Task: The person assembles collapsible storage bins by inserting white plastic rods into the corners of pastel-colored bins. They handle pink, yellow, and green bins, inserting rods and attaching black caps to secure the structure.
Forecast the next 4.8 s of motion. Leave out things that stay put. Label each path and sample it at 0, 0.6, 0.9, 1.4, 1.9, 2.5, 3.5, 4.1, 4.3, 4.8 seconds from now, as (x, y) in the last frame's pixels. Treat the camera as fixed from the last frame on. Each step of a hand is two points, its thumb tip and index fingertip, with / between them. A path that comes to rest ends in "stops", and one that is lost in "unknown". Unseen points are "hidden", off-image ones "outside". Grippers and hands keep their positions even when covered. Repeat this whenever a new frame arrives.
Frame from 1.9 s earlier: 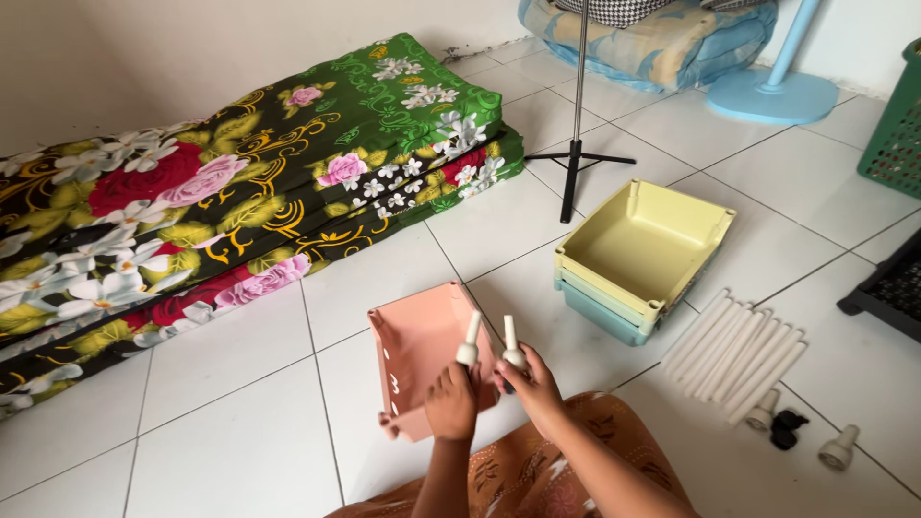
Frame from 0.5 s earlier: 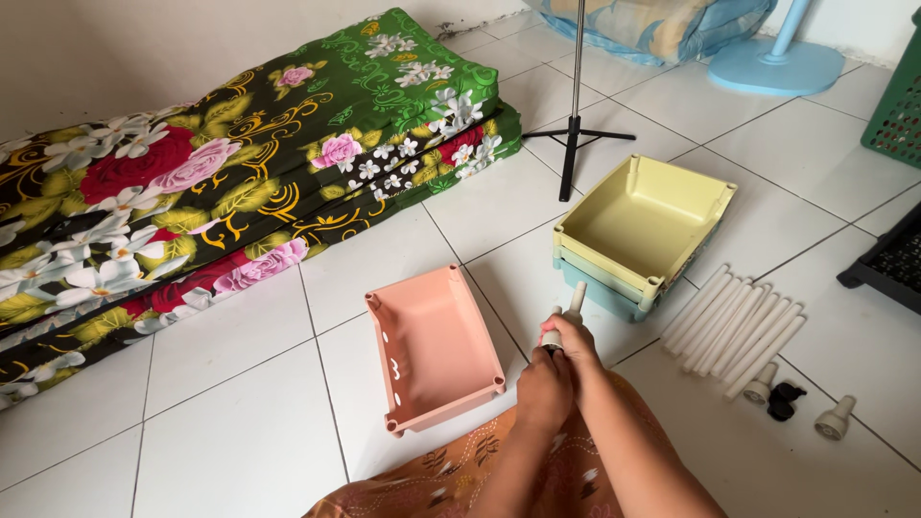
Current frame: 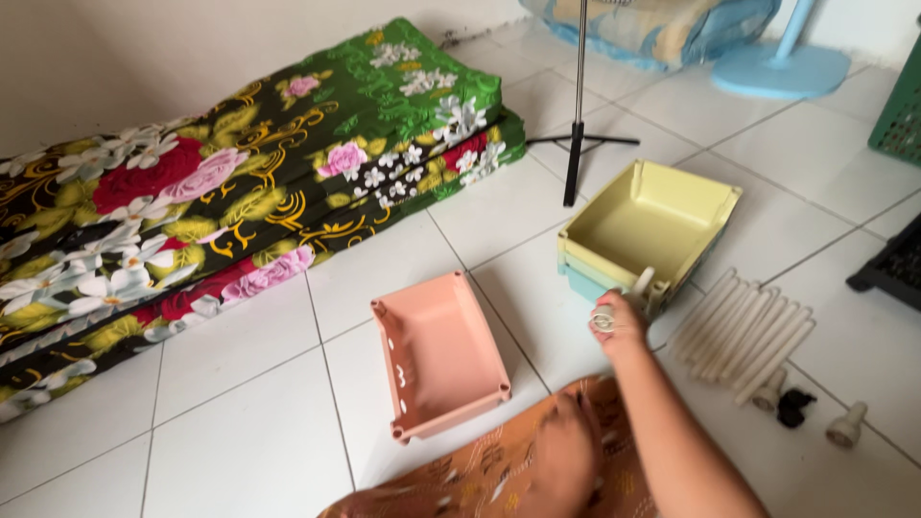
white plastic leg connector: (603, 318) (615, 311) (703, 345) (729, 370) (728, 388) (710, 363) (694, 286) (628, 232) (674, 262) (707, 332)
white plastic leg connector: (640, 289) (637, 307) (734, 344) (815, 400) (762, 413) hidden hidden (712, 407) stops
black caster wheel: hidden (588, 328) (674, 354) (703, 379) (706, 396) (719, 407) (720, 325) (730, 322) (763, 333) (791, 366)
black caster wheel: hidden hidden hidden (777, 413) (732, 428) hidden (695, 401) stops
left hand: (576, 393)/(568, 399) (595, 328)/(586, 318) (695, 357)/(685, 350) (731, 381)/(710, 372) (716, 405)/(703, 388) (716, 374)/(723, 385) (702, 289)/(715, 311) (635, 236)/(639, 250) (677, 276)/(685, 276) (715, 348)/(701, 347)
right hand: (589, 293)/(594, 292) (609, 319)/(613, 314) (724, 343)/(715, 351) (810, 391)/(799, 398) (763, 405)/(761, 412) (706, 403)/(724, 383) (710, 327)/(731, 311) (732, 319)/(729, 295) (750, 334)/(768, 311) (770, 356)/(788, 345)

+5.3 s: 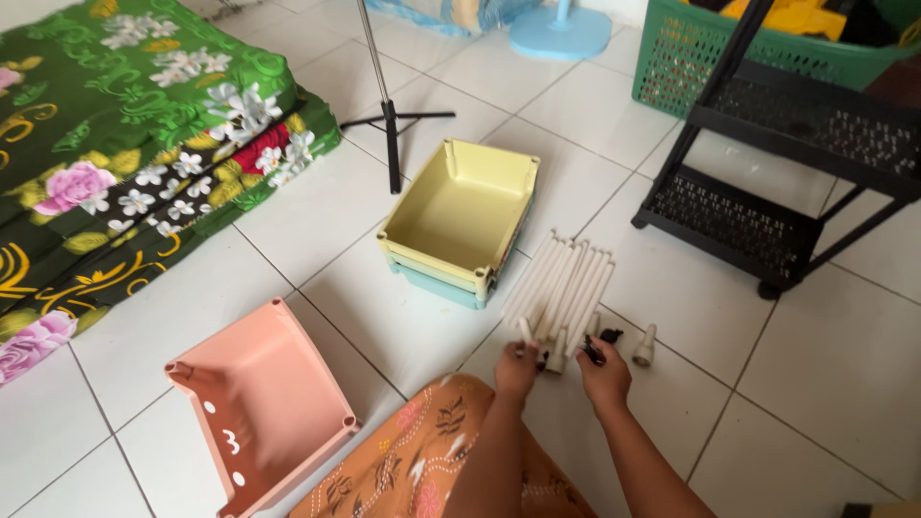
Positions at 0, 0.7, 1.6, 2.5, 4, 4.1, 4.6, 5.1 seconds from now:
pink plastic bin: (263, 407) (263, 407) (263, 407) (234, 413) (252, 363) (252, 367) (270, 364) (265, 370)
yellow plastic bin: (460, 210) (460, 210) (460, 210) (442, 232) (312, 414) (315, 418) (315, 426) (310, 434)
green plastic bin: (433, 278) (433, 278) (433, 278) (402, 304) (301, 445) (303, 449) (306, 459) (298, 471)
blue plastic bin: (436, 291) (436, 291) (436, 291) (409, 320) (317, 447) (316, 452) (319, 461) (313, 471)
white plastic leg connector: (525, 334) (538, 359) (549, 361) (538, 399) stops
black caster wheel: (591, 351) (577, 368) (569, 365) (581, 389) stops
left hand: (534, 344)/(526, 346) (546, 380)/(527, 358) (537, 375)/(526, 351) (297, 439)/(288, 431) (231, 490)/(226, 480) (220, 486)/(205, 483) (191, 485)/(195, 482) (175, 500)/(183, 489)
right hand: (577, 351)/(592, 339) (565, 372)/(578, 352) (561, 374)/(572, 350) (437, 313)/(429, 294) (339, 328)/(354, 302) (351, 328)/(365, 313) (359, 341)/(360, 340) (359, 345)/(365, 340)

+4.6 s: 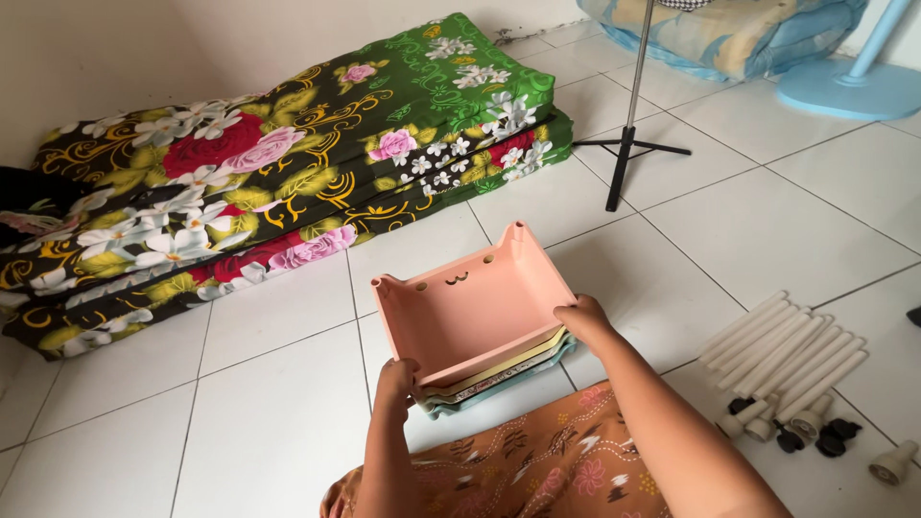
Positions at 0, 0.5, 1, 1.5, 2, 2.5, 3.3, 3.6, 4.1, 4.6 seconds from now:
pink plastic bin: (475, 309) (474, 312) (474, 309) (475, 307) (474, 306) (462, 282) (472, 304) (452, 285) (254, 308) (207, 370)
yellow plastic bin: (497, 370) (494, 373) (493, 371) (494, 369) (497, 367) (492, 342) (491, 365) (481, 348) (375, 339) (228, 446)
green plastic bin: (498, 383) (496, 385) (495, 383) (497, 380) (498, 380) (495, 358) (494, 382) (473, 352) stops
blue plastic bin: (499, 394) (498, 397) (497, 394) (498, 392) (501, 391) (498, 380) (496, 399) (479, 400) stops
left hand: (415, 365)/(415, 365) (411, 365)/(413, 363) (411, 362)/(415, 358) (411, 359)/(414, 355) (410, 351)/(413, 350) (388, 334)/(398, 340) (399, 325)/(401, 346) (385, 325)/(381, 331) (288, 378)/(294, 381) (294, 416)/(287, 432)
right hand: (559, 313)/(558, 314) (560, 316)/(561, 316) (561, 314)/(558, 319) (561, 314)/(560, 314) (555, 308)/(556, 310) (560, 275)/(562, 274) (563, 302)/(565, 308) (558, 286)/(558, 282) (459, 243)/(459, 229) (418, 341)/(425, 328)

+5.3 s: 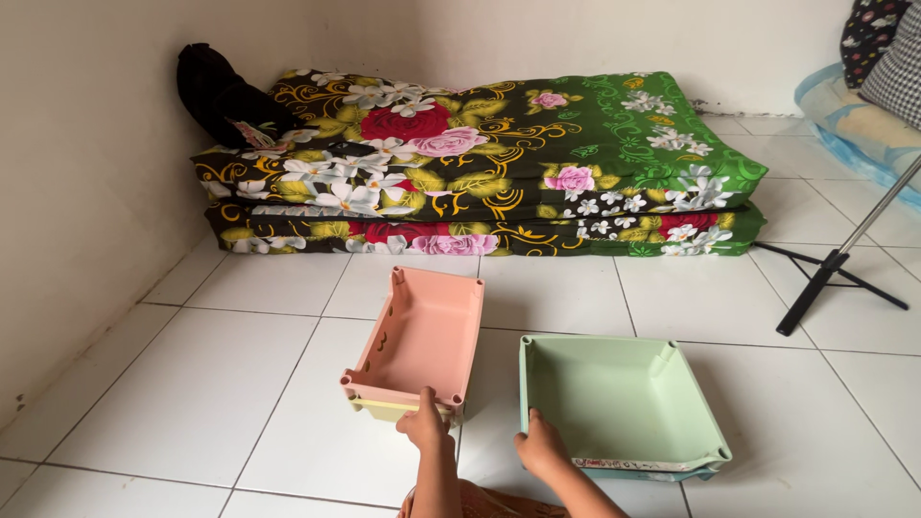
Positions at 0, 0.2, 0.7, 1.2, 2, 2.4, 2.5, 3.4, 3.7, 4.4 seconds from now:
pink plastic bin: (419, 337) (419, 339) (419, 338) (418, 390) stops
yellow plastic bin: (386, 411) (385, 412) (393, 409) (408, 407) stops
green plastic bin: (616, 403) (618, 405) (604, 373) (626, 340) (759, 351) (706, 384) (694, 388) (695, 366) (697, 416) (728, 448)
blue plastic bin: (640, 475) (640, 475) (640, 475) (626, 429) (541, 286) (424, 296) (416, 312) stops
left hand: (433, 390)/(414, 411) (433, 389)/(417, 411) (456, 380)/(450, 383) (543, 419)/(519, 412) (519, 354)/(490, 349) (441, 354)/(417, 364) (431, 364)/(409, 378) (621, 387)/(598, 346) (635, 363)/(597, 318) (603, 360)/(595, 359)
right hand: (521, 436)/(535, 413) (523, 436)/(534, 417) (530, 426)/(535, 396) (557, 422)/(558, 386) (667, 427)/(669, 398) (646, 466)/(642, 434) (641, 472)/(635, 440) (643, 461)/(645, 437) (691, 428)/(686, 405) (706, 381)/(709, 353)

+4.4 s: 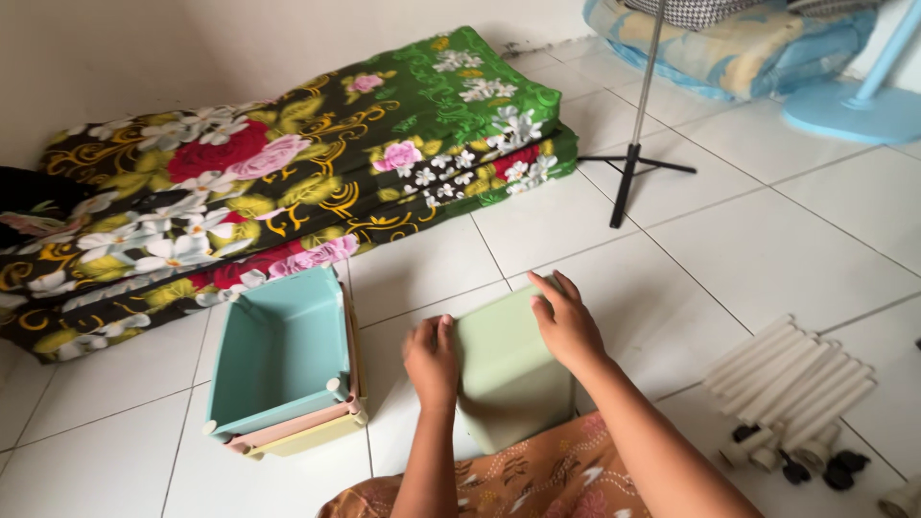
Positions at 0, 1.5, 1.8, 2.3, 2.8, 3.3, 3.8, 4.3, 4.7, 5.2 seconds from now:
green plastic bin: (511, 363) (513, 359) (553, 325) (633, 322) (616, 312) (530, 333) (510, 339) (503, 342) (496, 343) (491, 343)
white plastic leg connector: (905, 499) (905, 499) (905, 499) (905, 499) (894, 453) (551, 365) (517, 377) (511, 375) stops
left hand: (447, 321)/(443, 323) (475, 302)/(469, 311) (514, 286)/(511, 296) (594, 288)/(598, 264) (576, 272)/(583, 263) (499, 299)/(497, 289) (478, 308)/(479, 297) (470, 313)/(470, 302) (462, 313)/(462, 301) (457, 309)/(456, 301)
right hand: (534, 302)/(531, 276) (525, 318)/(517, 295) (560, 315)/(564, 284) (760, 404)/(778, 382) (869, 455)/(906, 440) (557, 381)/(552, 359) (522, 383)/(523, 365) (502, 381)/(509, 363) (493, 378)/(498, 362) (491, 378)/(494, 358)

